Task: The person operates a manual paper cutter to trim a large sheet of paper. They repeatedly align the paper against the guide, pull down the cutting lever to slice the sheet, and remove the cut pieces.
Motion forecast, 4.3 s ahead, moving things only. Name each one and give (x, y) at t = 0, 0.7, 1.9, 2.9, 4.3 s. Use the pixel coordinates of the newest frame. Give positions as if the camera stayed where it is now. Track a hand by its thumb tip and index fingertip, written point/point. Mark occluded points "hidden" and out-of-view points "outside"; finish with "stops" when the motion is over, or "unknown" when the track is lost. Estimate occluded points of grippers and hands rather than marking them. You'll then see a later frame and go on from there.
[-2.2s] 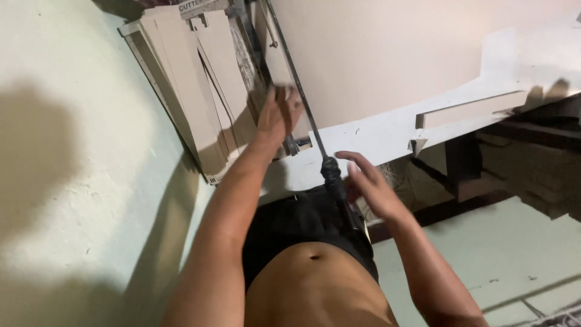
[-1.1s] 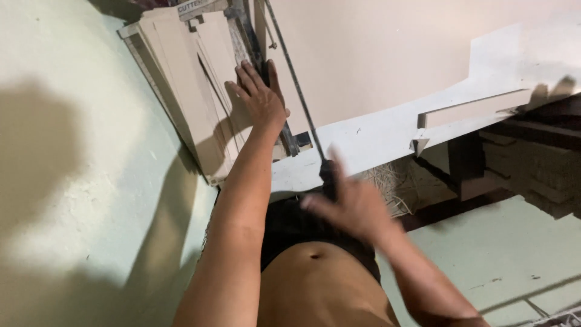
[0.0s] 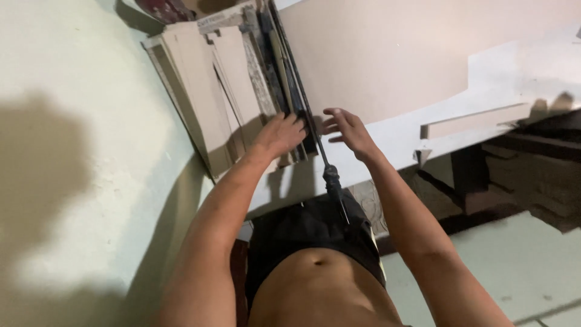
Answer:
large beige paper sheet: (377, 59) (377, 59) (401, 59) (399, 58) (387, 74)
beige paper strip: (287, 82) (239, 95) stops
left hand: (297, 139)/(296, 137) (260, 137)/(264, 133) (267, 132)/(261, 103) (277, 157)/(269, 134) (300, 128)/(285, 86)
right hand: (335, 108)/(325, 110) (325, 113)/(318, 115) (510, 7)/(528, 7) (392, 99)/(386, 105) (374, 128)/(373, 134)

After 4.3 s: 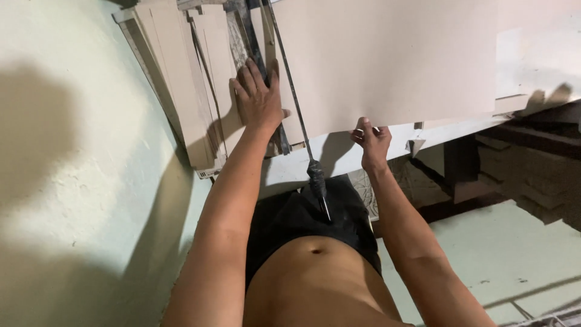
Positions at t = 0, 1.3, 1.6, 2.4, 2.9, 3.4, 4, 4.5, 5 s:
paper cutter lever with black handle: (302, 125) (306, 128) (306, 123) (306, 123) (293, 104) (304, 122) (304, 122) (296, 106) (306, 124)
large beige paper sheet: (381, 59) (371, 66) (369, 48) (352, 54) (357, 52) (356, 44) (351, 48) stops
beige paper strip: hidden (278, 75) (227, 79) (223, 74) (223, 74) (223, 74) hidden hidden hidden
beige paper strip: hidden hidden hidden hidden (271, 59) (271, 77) (225, 72) stops
left hand: (289, 114)/(272, 68) (286, 121)/(292, 112) (254, 129)/(254, 132) (281, 113)/(269, 64) (282, 116)/(270, 64) (289, 126)/(291, 130) (287, 115)/(272, 66) (281, 116)/(270, 66) (302, 107)/(295, 111)
right hand: (365, 117)/(364, 123) (344, 174)/(332, 155) (377, 104)/(381, 115) (338, 127)/(343, 129) (309, 177)/(314, 151) (364, 111)/(375, 113) (345, 114)/(343, 117) (309, 179)/(315, 155) (345, 140)/(341, 138)

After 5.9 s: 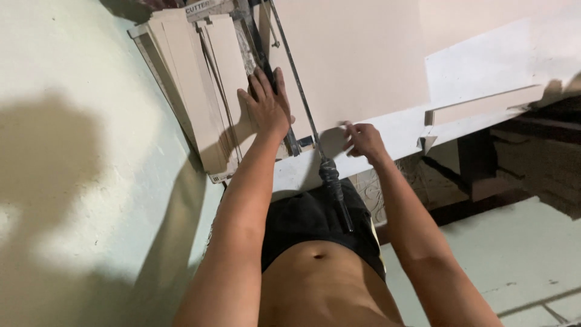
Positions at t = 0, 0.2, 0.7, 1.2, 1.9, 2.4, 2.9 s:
paper cutter lever with black handle: (312, 127) (313, 124) (304, 111) (311, 120) (311, 122) (307, 116) (313, 121)
large beige paper sheet: (347, 56) (344, 55) (352, 55) (352, 55) (335, 59) (333, 57) (341, 54)
beige paper strip: hidden hidden (280, 69) (285, 77) (232, 80) stops
left hand: (291, 120)/(276, 72) (291, 119)/(276, 71) (292, 119)/(277, 72) (296, 117)/(298, 106) (291, 114)/(280, 77) (292, 120)/(276, 73) (289, 90)/(273, 77)
right hand: (347, 118)/(347, 128) (323, 176)/(339, 136) (320, 178)/(326, 151) (337, 177)/(342, 155) (351, 123)/(351, 123) (309, 192)/(329, 151) (340, 181)/(342, 155)

